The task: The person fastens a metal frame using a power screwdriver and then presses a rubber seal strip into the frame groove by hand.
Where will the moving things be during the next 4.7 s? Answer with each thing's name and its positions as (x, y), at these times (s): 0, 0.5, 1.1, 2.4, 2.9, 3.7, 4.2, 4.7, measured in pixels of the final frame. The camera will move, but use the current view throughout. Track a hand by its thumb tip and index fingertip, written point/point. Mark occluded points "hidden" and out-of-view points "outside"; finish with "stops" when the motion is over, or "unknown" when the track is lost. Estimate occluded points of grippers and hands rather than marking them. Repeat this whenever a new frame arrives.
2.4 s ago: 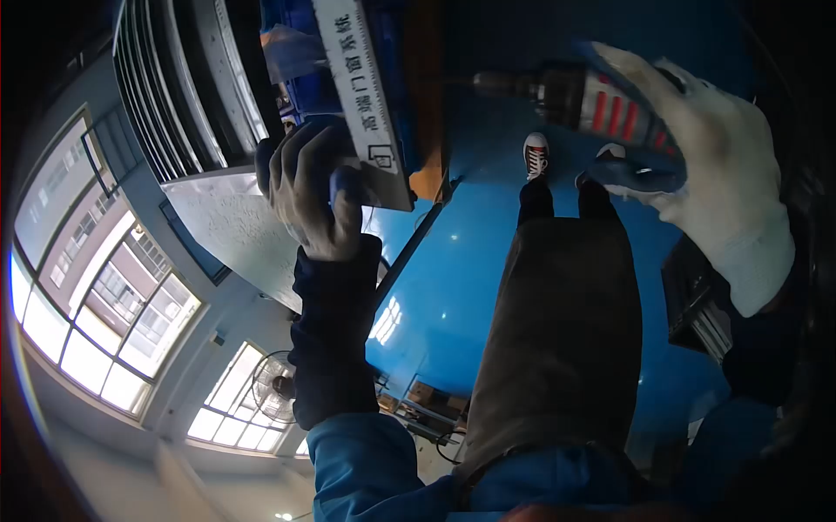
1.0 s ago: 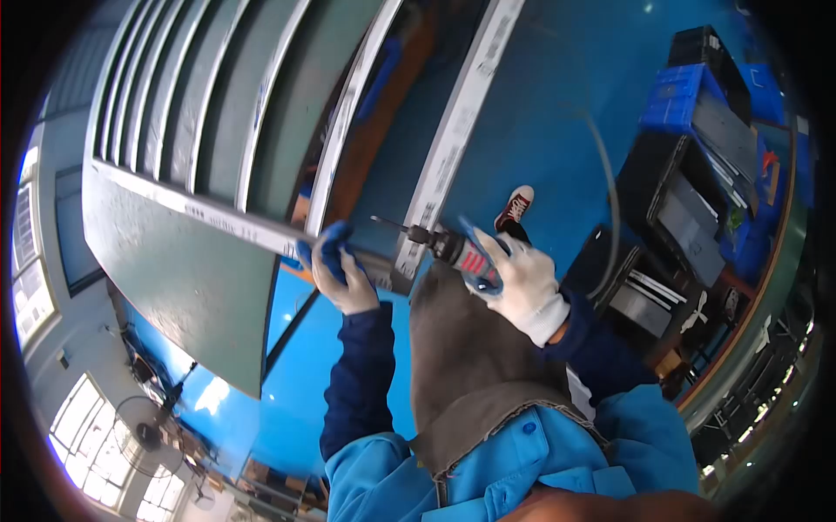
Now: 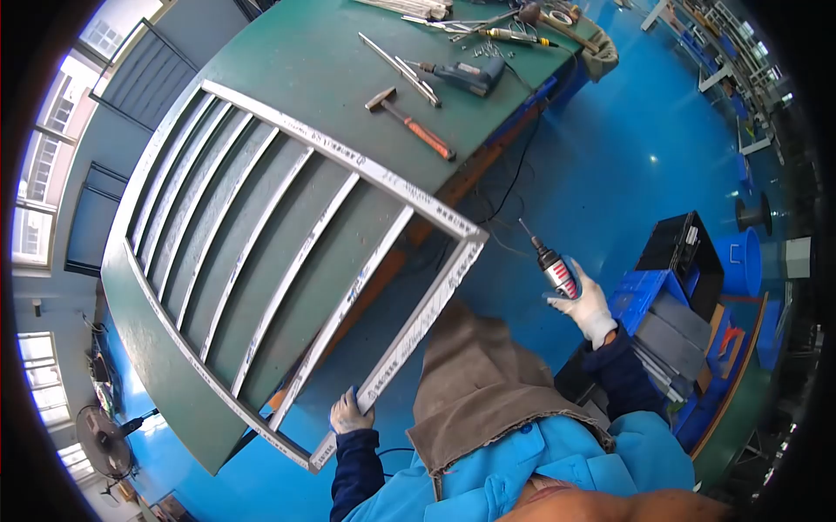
red and black power screwdriver: (554, 269) (573, 87) (605, 180) hidden hidden hidden hidden hidden
barred metal window frame: (268, 248) (269, 222) (277, 201) (387, 303) (294, 256) (278, 252) (282, 228) (271, 206)
left hand: (369, 405)/(354, 390) (473, 256)/(453, 245) (470, 258)/(462, 249) (464, 257)/(448, 246) (490, 231)/(471, 222) (497, 227)/(464, 212) (449, 170)/(423, 156) (455, 166)/(432, 153)
right hand: (558, 299)/(574, 260) (581, 106)/(582, 82) (611, 192)/(612, 177) (466, 180)/(465, 176) (526, 240)/(504, 226) (480, 135)/(466, 113) (443, 104)/(397, 70) (466, 85)/(451, 73)

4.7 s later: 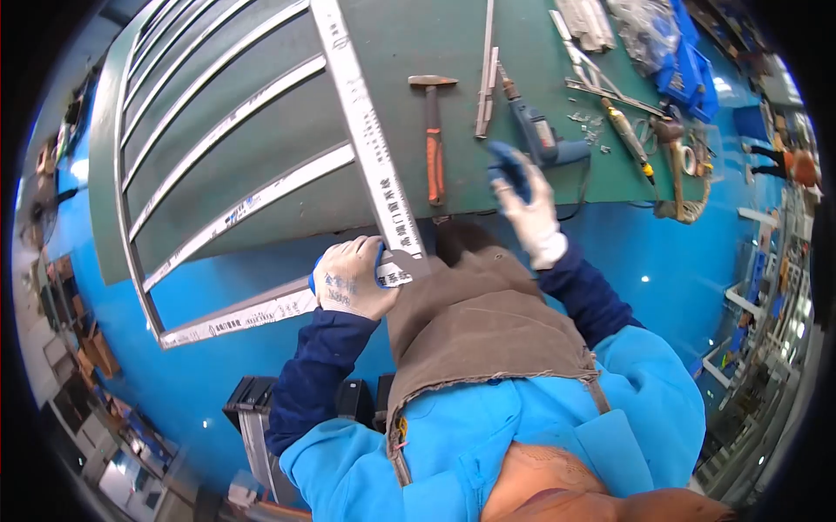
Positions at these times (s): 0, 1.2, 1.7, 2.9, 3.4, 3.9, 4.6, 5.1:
barred metal window frame: (242, 124) (110, 202) (196, 207) (136, 290) stops
black rubber seal strip: hidden (168, 366) (168, 366) (246, 307) (338, 254) (250, 302) (237, 312) (232, 302)
left hand: (389, 275)/(380, 243) (121, 468)/(125, 488) (208, 403)/(210, 396) (184, 323)/(190, 315) (197, 325)/(200, 316) (204, 335)/(206, 327) (180, 327)/(183, 318) (176, 320)/(176, 310)
right hand: (500, 185)/(502, 154) (281, 191)/(255, 157) (324, 284)/(299, 265) (300, 320)/(285, 288) (354, 350)/(351, 341) (344, 265)/(322, 249) (193, 307)/(176, 303) (196, 335)/(197, 316)

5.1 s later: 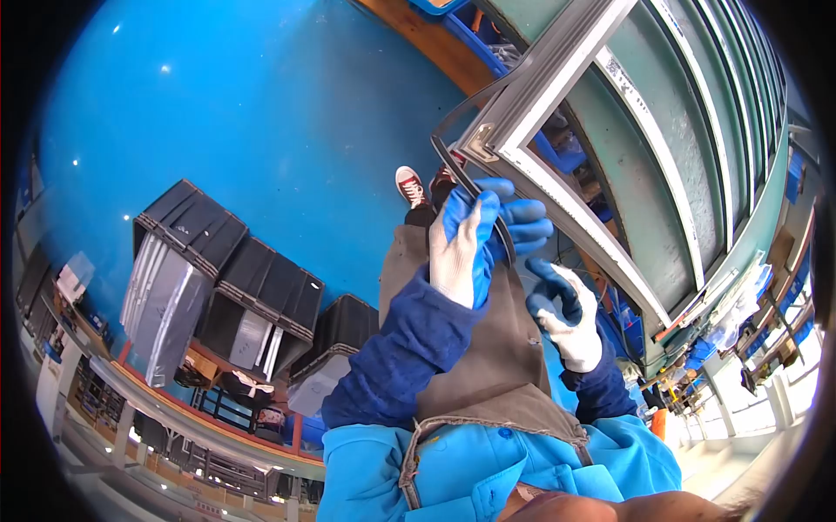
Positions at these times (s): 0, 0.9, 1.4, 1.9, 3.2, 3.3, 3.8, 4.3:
black rubber seal strip: (496, 224) (583, 219) (592, 232) (586, 242) stops
left hand: (490, 207)/(516, 192) (500, 204)/(500, 187) (500, 200)/(496, 187) (478, 184)/(477, 184) (468, 157)/(466, 144) (469, 157)/(467, 146) (473, 145)/(464, 145) (474, 152)/(470, 146)
right hand: (522, 305)/(534, 257) (730, 191)/(739, 167) (488, 122)/(452, 101) (499, 125)/(466, 104) (493, 128)/(448, 106) (504, 126)/(454, 103) (517, 113)/(474, 91) (512, 125)/(472, 104)

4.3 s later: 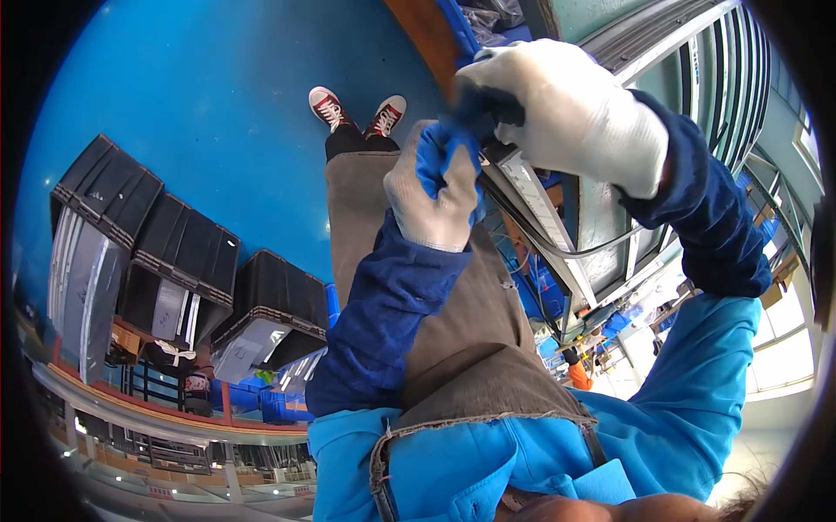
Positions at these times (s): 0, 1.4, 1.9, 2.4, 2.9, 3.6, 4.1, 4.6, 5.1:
barred metal window frame: (690, 124) (690, 124) (690, 124) (690, 124) (690, 124) (692, 122) (707, 126) (663, 124) (659, 127)
black rubber seal strip: (538, 238) (523, 260) (522, 253) (530, 248) (535, 243) (573, 204) (556, 214) (570, 217) (556, 202)
left hand: (466, 153)/(463, 145) (482, 150)/(468, 135) (475, 187)/(471, 166) (465, 168)/(471, 161) (456, 163)/(464, 154) (518, 19)/(508, 28) (526, 55)/(488, 27) (552, 31)/outside (549, 5)/outside
right hand: (513, 129)/(475, 94) (545, 97)/(500, 80) (557, 89)/(499, 71) (522, 122)/(476, 90) (525, 79)/(484, 41) outside (657, 77)/(682, 52) (624, 126)/(663, 91) (633, 221)/(664, 179)

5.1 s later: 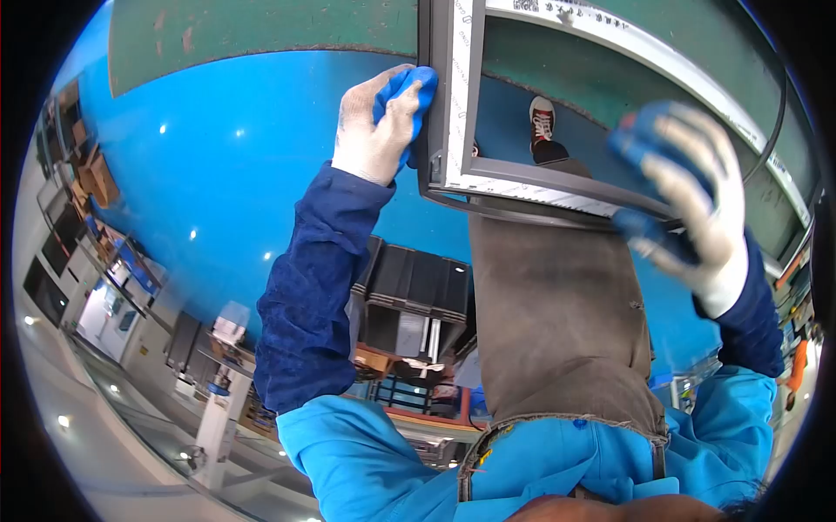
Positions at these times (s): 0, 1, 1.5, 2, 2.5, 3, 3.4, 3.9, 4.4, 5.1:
barred metal window frame: (627, 59) (551, 145) (551, 145) (551, 145) (551, 145) (551, 145) (542, 128) (544, 145) (532, 135) (542, 138)
black rubber seal strip: (568, 223) (525, 239) (536, 235) (527, 204) (540, 169) (548, 164) (542, 156) (543, 203) (539, 197) (575, 207)
left hand: (414, 85)/(409, 69) (410, 157)/(410, 140) (415, 147)/(413, 120) (370, 139)/(389, 116) (386, 159)/(418, 139) (399, 150)/(418, 133) (397, 138)/(391, 126) (389, 176)/(399, 153) (440, 183)/(431, 163) (488, 199)/(482, 175)
right hand: (635, 224)/(634, 154) (599, 293)/(602, 270) (618, 280)/(621, 258) (634, 265)/(639, 246) (659, 229)/(666, 209) (664, 233)/(672, 214) (662, 228)/(668, 210) (632, 235)/(635, 236) (627, 234)/(630, 232) (626, 241)/(636, 232)

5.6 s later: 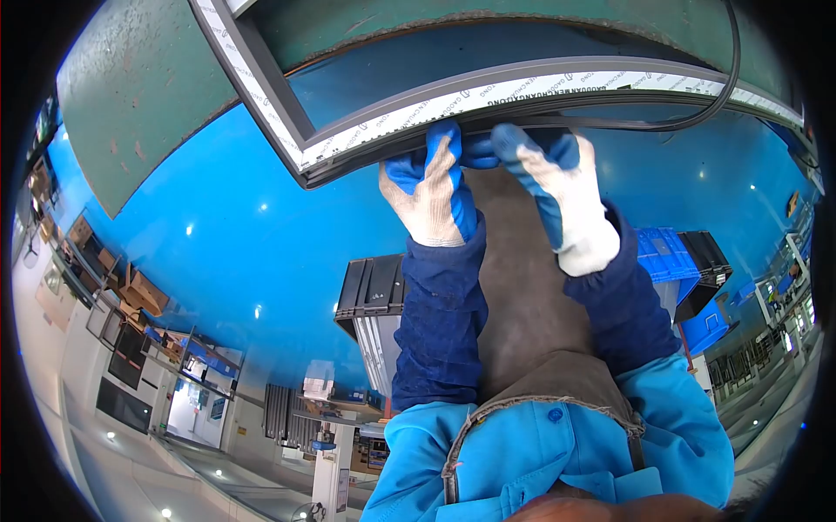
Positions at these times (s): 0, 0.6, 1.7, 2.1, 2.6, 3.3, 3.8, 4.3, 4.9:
black rubber seal strip: (575, 123) (543, 119) (493, 124) (470, 137) (353, 231) (503, 138) (589, 118) (608, 118) (631, 110)
left hand: (452, 163)/(430, 140) (423, 187)/(378, 177) (361, 178)/(331, 169) (318, 176)/(302, 170) (332, 195)/(305, 177) (313, 183)/(313, 171) (416, 173)/(408, 149) (469, 159)/(452, 131) (521, 151)/(508, 116)
right hand: (505, 174)/(506, 142) (439, 160)/(449, 135) (373, 155)/(369, 143) (369, 161)/(367, 142) (357, 155)/(341, 146) (384, 163)/(389, 142) (491, 137)/(489, 124) (518, 138)/(519, 129) (572, 117)/(558, 109)

